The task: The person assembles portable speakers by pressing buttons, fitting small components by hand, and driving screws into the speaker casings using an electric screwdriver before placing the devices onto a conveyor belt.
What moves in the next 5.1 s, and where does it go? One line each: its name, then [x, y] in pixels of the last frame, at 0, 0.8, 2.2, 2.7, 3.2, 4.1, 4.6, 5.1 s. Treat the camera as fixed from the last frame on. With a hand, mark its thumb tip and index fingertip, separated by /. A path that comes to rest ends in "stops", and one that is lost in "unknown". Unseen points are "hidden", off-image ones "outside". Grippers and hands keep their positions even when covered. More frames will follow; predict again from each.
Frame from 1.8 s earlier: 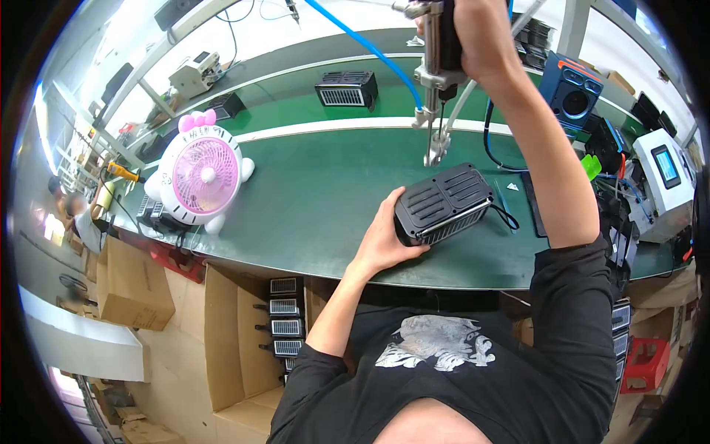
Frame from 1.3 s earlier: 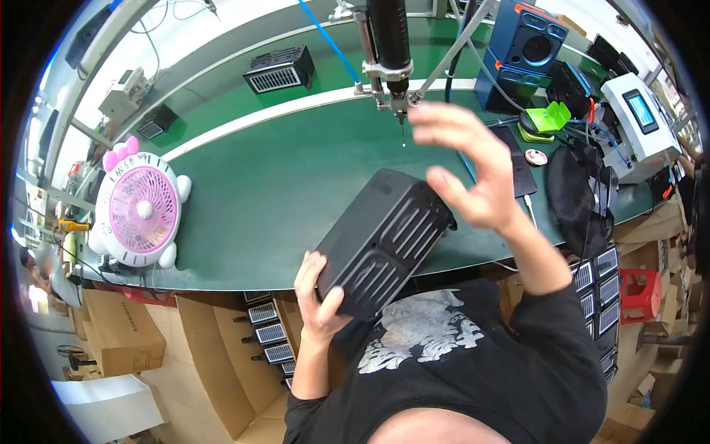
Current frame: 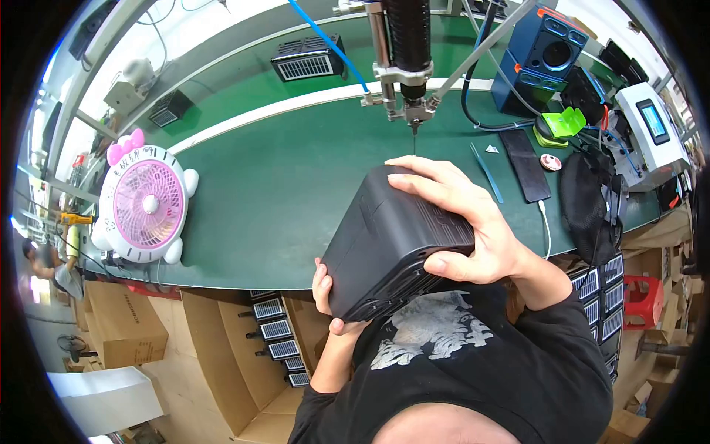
black electric screwdriver with screw feeder: [407, 50] [407, 50] [407, 50] [407, 50] outside outside outside outside
black portable speaker with strap: [394, 244] [377, 241] [408, 227] [393, 240] [292, 143] [336, 44] hidden hidden
black portable speaker with strap: [307, 59] [307, 59] [307, 59] [307, 59] [307, 59] [307, 59] [452, 33] [495, 17]
left hand: [389, 285]/[337, 315] [418, 300]/[342, 219] [416, 290]/[395, 245] [412, 309]/[348, 209] [284, 195]/[243, 127] [330, 64]/[326, 27] [356, 71]/[355, 32] [385, 65]/[372, 22]
right hand: [426, 270]/[394, 181] [415, 283]/[369, 196] [426, 284]/[425, 242] [450, 273]/[457, 185] outside [353, 11]/outside [339, 23]/outside [362, 8]/outside

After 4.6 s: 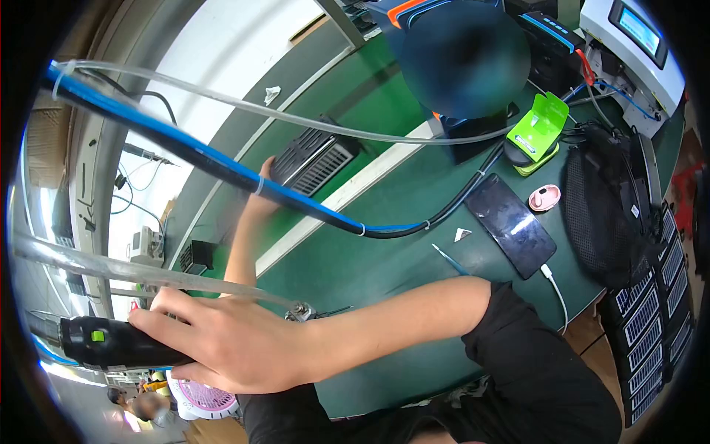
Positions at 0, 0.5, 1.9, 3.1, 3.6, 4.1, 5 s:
black electric screwdriver with screw feeder: [161, 339] [156, 328] [222, 351] [264, 431] [297, 407] [230, 397] [244, 371]
black portable speaker with strap: [314, 160] [314, 157] [378, 319] [373, 314] [374, 316] [383, 302] [391, 296]
left hand: [296, 199]/[272, 157] [306, 197]/[267, 154] [360, 403]/[301, 369] [356, 403]/[299, 372] [355, 406]/[300, 372] [366, 396]/[307, 367] [369, 396]/[310, 362]
right hand: [190, 376]/[136, 311] [185, 368]/[148, 297] [118, 350]/[152, 371] outside/[175, 440] outside/[241, 413] unknown

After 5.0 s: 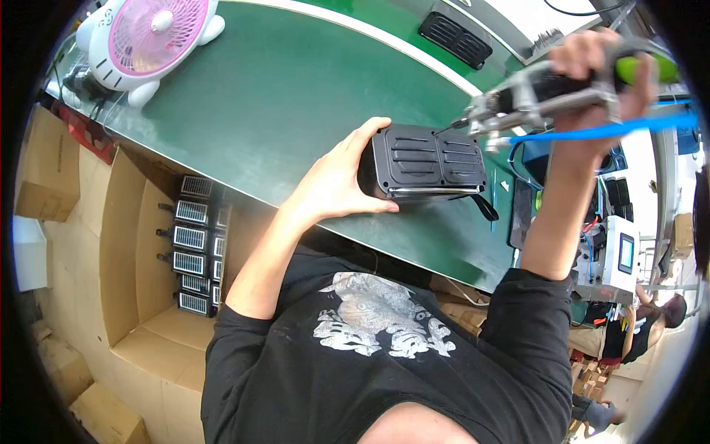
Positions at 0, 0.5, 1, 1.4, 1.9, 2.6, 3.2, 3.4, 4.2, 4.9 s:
black electric screwdriver with screw feeder: [560, 89] [596, 149] [557, 151] [591, 148] [562, 76] [560, 81] [594, 102] [600, 139] [630, 134] [582, 92]
black portable speaker with strap: [426, 163] [421, 163] [419, 162] [426, 160] [452, 165] [451, 170] [449, 164] [445, 164] [447, 164] [427, 201]
left hand: [393, 209]/[385, 119] [390, 205]/[384, 119] [387, 212]/[383, 119] [392, 206]/[390, 117] [423, 210]/[414, 132] [424, 216]/[416, 138] [421, 209]/[410, 132] [419, 208]/[407, 128] [420, 206]/[411, 123] [381, 237]/[386, 204]
right hand: [646, 78]/[603, 49] [688, 213]/[667, 116] [674, 182]/[629, 115] unknown

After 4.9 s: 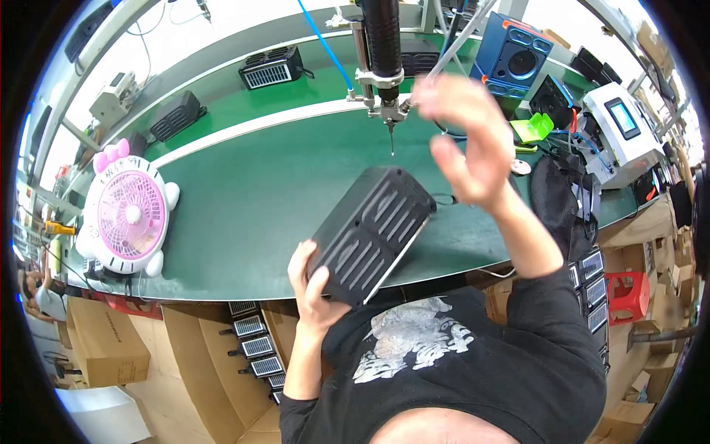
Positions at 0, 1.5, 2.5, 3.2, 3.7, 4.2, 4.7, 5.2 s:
black electric screwdriver with screw feeder: [382, 50] [382, 50] [382, 50] [381, 27] outside outside [282, 2] outside
black portable speaker with strap: [369, 236] [363, 239] [372, 239] [325, 234] [352, 65] [395, 58] stops
black portable speaker with strap: [272, 69] [272, 69] [272, 69] [272, 69] [272, 69] [272, 69] [333, 50] [329, 50]
left hand: [360, 281]/[323, 267] [383, 305]/[306, 221] [380, 283]/[357, 236] [343, 283]/[276, 225] [328, 110]/[317, 55] [376, 54]/[368, 32] [309, 70]/[308, 39] [306, 77]/[296, 47]
right hand: [427, 141]/[422, 107] [375, 277]/[339, 191] [395, 274]/[378, 227] [358, 22]/outside [354, 13]/outside [327, 28]/outside [316, 30]/outside [326, 25]/outside

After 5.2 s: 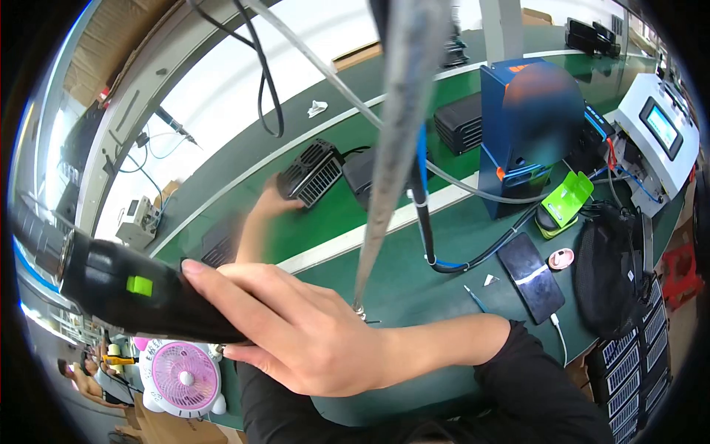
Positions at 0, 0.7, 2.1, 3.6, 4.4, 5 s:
black electric screwdriver with screw feeder: [183, 302] [226, 239] [271, 354] [324, 424] [345, 406] [347, 423]
black portable speaker with strap: [311, 173] hidden [364, 377] stops
left hand: [301, 206]/[280, 169] [291, 240]/[256, 203] [361, 426]/[309, 398] stops
right hand: [239, 345]/[196, 254] [231, 336]/[199, 242] [140, 375]/[163, 333] unknown

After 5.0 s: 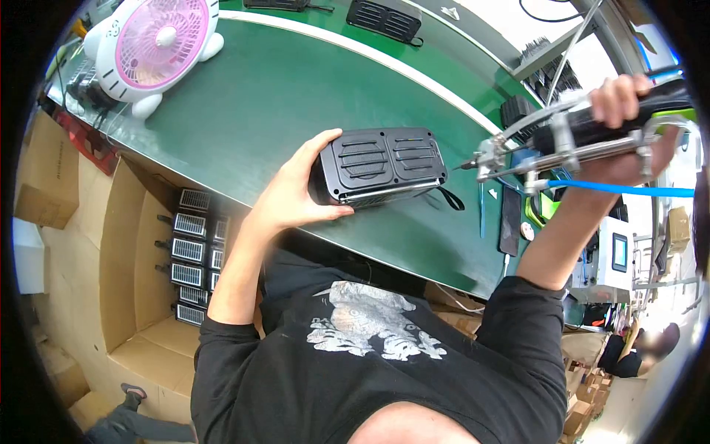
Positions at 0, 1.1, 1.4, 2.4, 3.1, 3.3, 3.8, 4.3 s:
black electric screwdriver with screw feeder: [588, 128] [514, 85] [547, 89] [544, 146] [528, 74] [509, 83] [586, 113] [563, 145]
black portable speaker with strap: [379, 166] [401, 174] [408, 176] [403, 175] [440, 171] [439, 172] [434, 167] [434, 169]
right hand: [681, 136]/[639, 87] [607, 59]/[545, 43] [637, 75]/[583, 43] [637, 154]/[573, 110] [637, 59]/[568, 26] [595, 55]/[530, 42] unknown

